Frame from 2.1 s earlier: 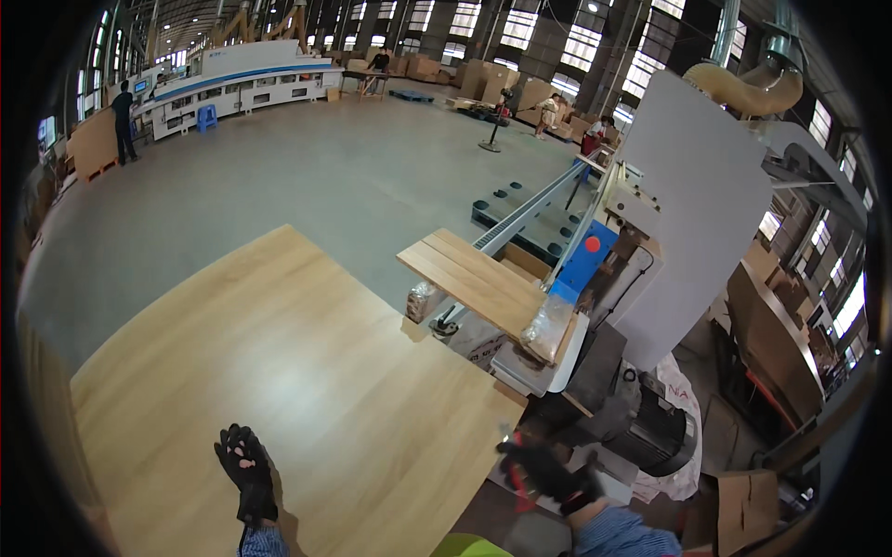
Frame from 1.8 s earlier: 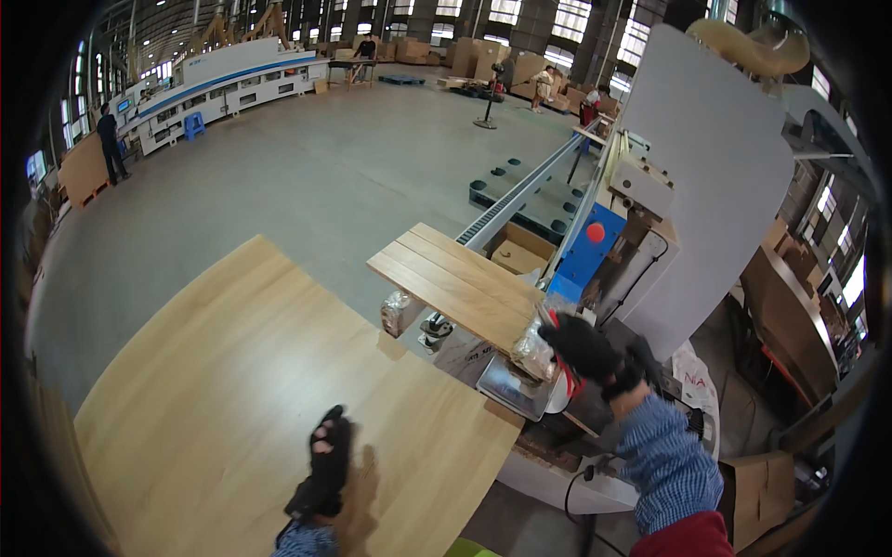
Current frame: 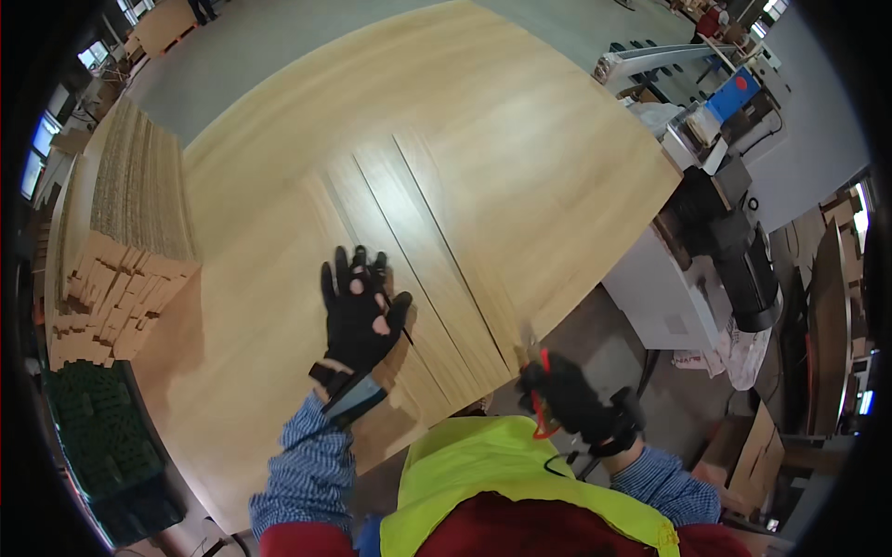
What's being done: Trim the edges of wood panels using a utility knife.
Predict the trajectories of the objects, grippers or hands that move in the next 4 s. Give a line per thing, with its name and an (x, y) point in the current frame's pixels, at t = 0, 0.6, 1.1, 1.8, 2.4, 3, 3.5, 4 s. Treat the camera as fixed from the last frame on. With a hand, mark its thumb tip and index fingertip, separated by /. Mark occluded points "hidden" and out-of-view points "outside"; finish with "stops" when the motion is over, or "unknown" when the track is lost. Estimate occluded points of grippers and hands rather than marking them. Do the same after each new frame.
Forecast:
red utility knife: (538, 379) (484, 417) hidden hidden (504, 408) (519, 398) (531, 389) (529, 390)
narrow oak-look wood panel: (394, 285) (400, 308) (401, 297) (401, 297) (391, 295) (401, 300) stops
narrow oak-look wood panel: (429, 262) (439, 278) stops
left hand: (394, 297)/(372, 256) (412, 292)/(391, 252) (486, 385)/(481, 336) (533, 452)/(570, 418) (442, 319)/(414, 273) (543, 425)/(561, 398) (511, 284)/(511, 236) unknown
right hand: (537, 351)/(530, 355) (488, 433)/(495, 415) (484, 441)/(489, 435) (502, 450)/(502, 430) (513, 418)/(517, 414) (513, 426)/(516, 423) (542, 402)/(542, 397) (537, 402)/(542, 386)

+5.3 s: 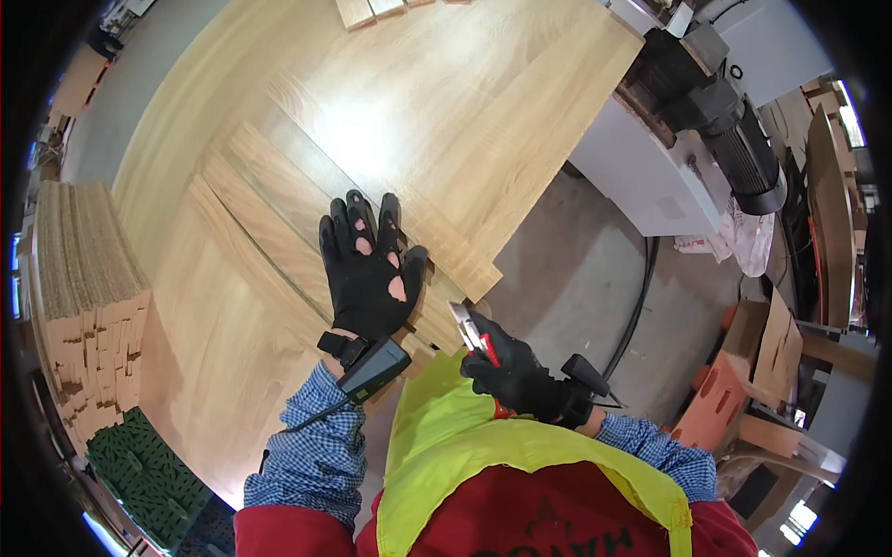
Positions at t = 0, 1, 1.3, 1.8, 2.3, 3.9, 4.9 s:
red utility knife: (479, 351) (489, 328) (494, 331) (577, 245) (434, 263) (526, 50) (660, 153)
narrow oak-look wood panel: (301, 265) (301, 265) (303, 213) (268, 86) (215, 97) outside outside
left hand: (413, 252)/(387, 199) (413, 248)/(382, 199) (360, 242)/(305, 206) (251, 52)/(278, 42) (221, 80)/(244, 58) outside outside
right hand: (472, 364)/(470, 319) (469, 337)/(483, 334) (466, 340)/(477, 323) (542, 234)/(527, 205) (423, 181)/(384, 213) (497, 9)/(483, 26) (638, 151)/(643, 158)

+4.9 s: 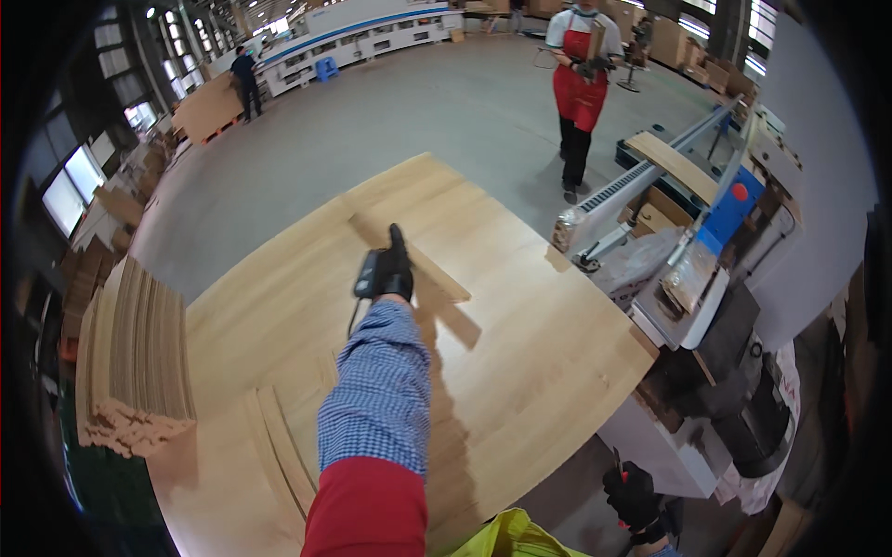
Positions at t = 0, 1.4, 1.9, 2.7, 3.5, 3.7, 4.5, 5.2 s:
red utility knife: (623, 476) (521, 447) (429, 491) outside outside outside (602, 532) (557, 504)
narrow oak-look wood panel: (272, 466) (272, 466) (253, 465) (318, 536) (280, 520) hidden hidden hidden
narrow oak-look wood panel: (294, 453) (294, 453) (270, 458) (344, 530) (304, 519) hidden hidden hidden
narrow oak-look wood panel: (334, 404) (334, 404) (320, 435) (378, 511) (330, 527) hidden hidden hidden
narrow wood panel with untrimmed edge: hidden hidden hidden hidden (477, 388) (477, 388) (613, 491) (519, 476)
left hand: (379, 231)/(370, 248) (350, 485)/(285, 471) (306, 500)/(253, 475) (379, 550)/(312, 531) (354, 482)/(310, 445) (438, 402)/(444, 352) (566, 517)/(599, 466) (505, 480)/(531, 463)
right hand: (600, 476)/(606, 479) (504, 451)/(512, 458) (414, 500)/(424, 501) outside outside outside (630, 505)/(601, 497) (550, 506)/(544, 504)

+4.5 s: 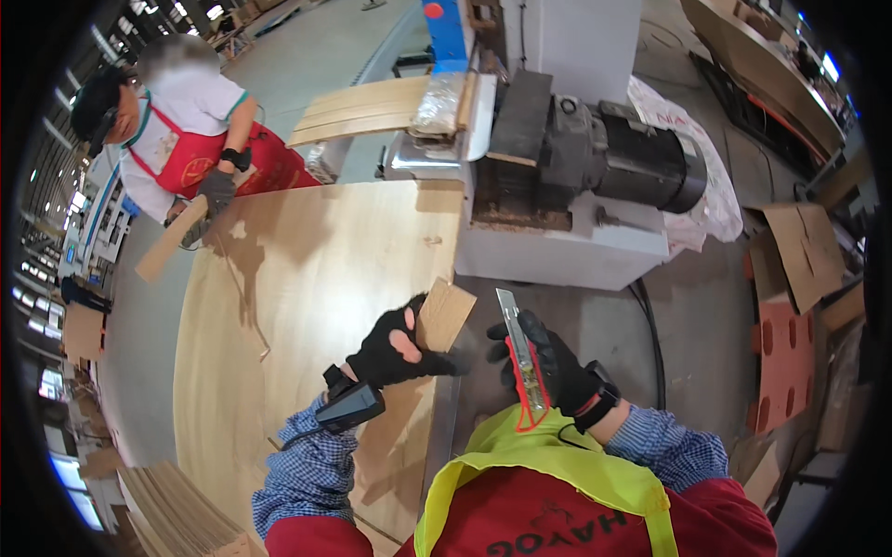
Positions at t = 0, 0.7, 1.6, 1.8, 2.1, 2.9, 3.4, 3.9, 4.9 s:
red utility knife: (524, 362) (493, 364) (457, 377) (462, 379) (464, 377) (461, 373) (497, 327) (514, 376) (435, 504)
narrow wood panel with untrimmed edge: (440, 320) (435, 360) (430, 361) (436, 357) (435, 358) (439, 355) (435, 355) (402, 397) (341, 547)
left hand: (462, 370)/(457, 307) (421, 375)/(428, 347) (416, 372)/(419, 358) (421, 372)/(424, 358) (420, 371)/(422, 357) (416, 372)/(420, 356) (406, 376)/(412, 357) (477, 385)/(462, 340) (420, 542)/(386, 556)
right hand: (520, 320)/(497, 331) (482, 370)/(481, 371) (469, 387)/(468, 377) (467, 391)/(466, 379) (468, 387)/(467, 375) (462, 383)/(466, 376) (491, 339)/(499, 348) (496, 380)/(492, 390) (444, 517)/(437, 504)

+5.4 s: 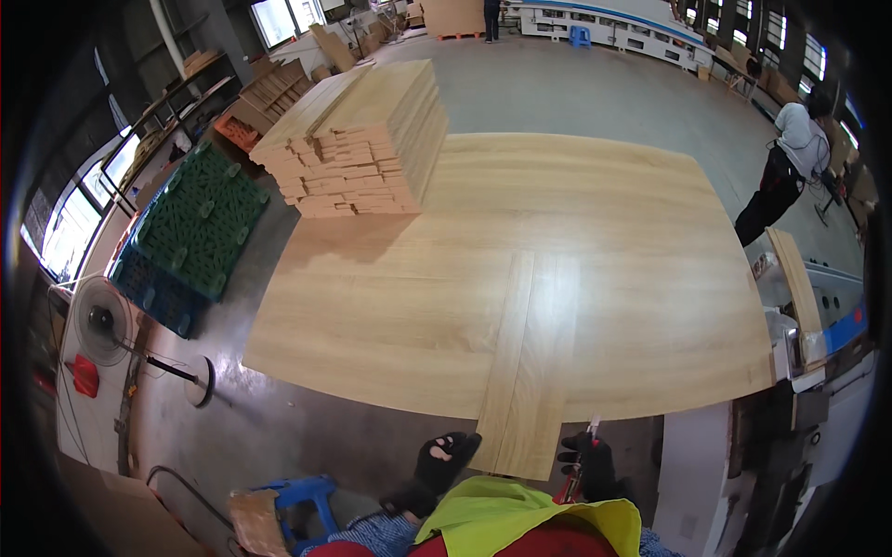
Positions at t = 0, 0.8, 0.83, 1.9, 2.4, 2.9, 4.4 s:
red utility knife: (580, 462) (466, 369) (445, 349) (306, 130) (338, 161) (589, 469) (804, 328)
narrow oak-look wood panel: (505, 359) (386, 236) (366, 222) (293, 113) (306, 110) hidden hidden
narrow oak-look wood panel: (528, 362) (404, 233) (379, 219) (287, 110) (303, 101) hidden hidden
narrow wood panel with untrimmed edge: (555, 365) (441, 231) (417, 217) (306, 100) (322, 99) hidden hidden
left hand: (458, 439)/(469, 437) (403, 342)/(409, 329) (379, 322)/(387, 309) (287, 122)/(292, 125) (258, 126)/(261, 116) (403, 260)/(408, 255) (767, 334)/(771, 328)
right hand: (577, 439)/(571, 444) (454, 344)/(451, 345) (430, 319)/(428, 321) (293, 109)/(304, 121) (333, 122)/(340, 141) (614, 450)/(592, 445) (806, 305)/(803, 316)

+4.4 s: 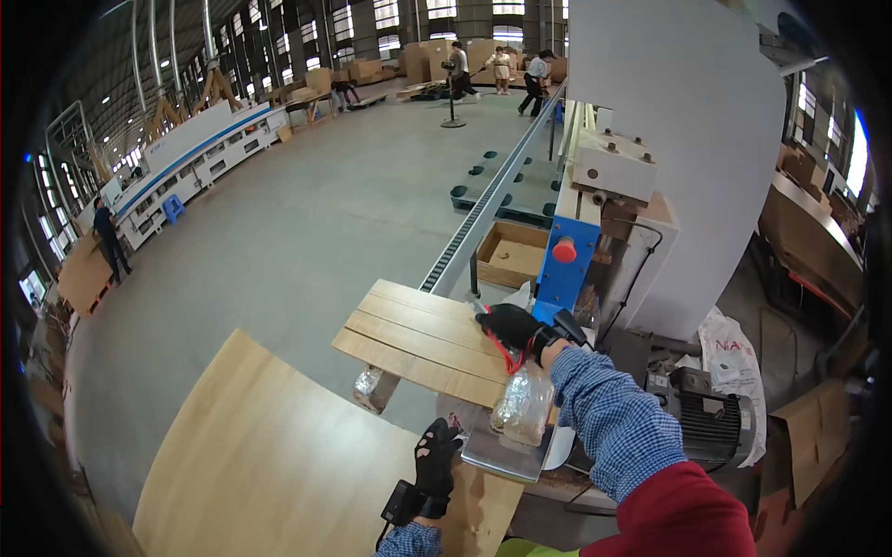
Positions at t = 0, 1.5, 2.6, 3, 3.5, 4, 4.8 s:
red utility knife: (502, 341) outside hidden hidden hidden hidden outside
narrow light wood strip: (415, 372) outside outside stops
narrow light wood strip: (424, 352) outside outside stops
narrow light wood strip: (432, 333) outside outside stops
narrow light wood strip: (440, 313) outside outside stops
left hand: (458, 442)/(456, 425) outside outside outside outside outside outside
right hand: (475, 325)/(488, 326) outside outside outside outside outside outside

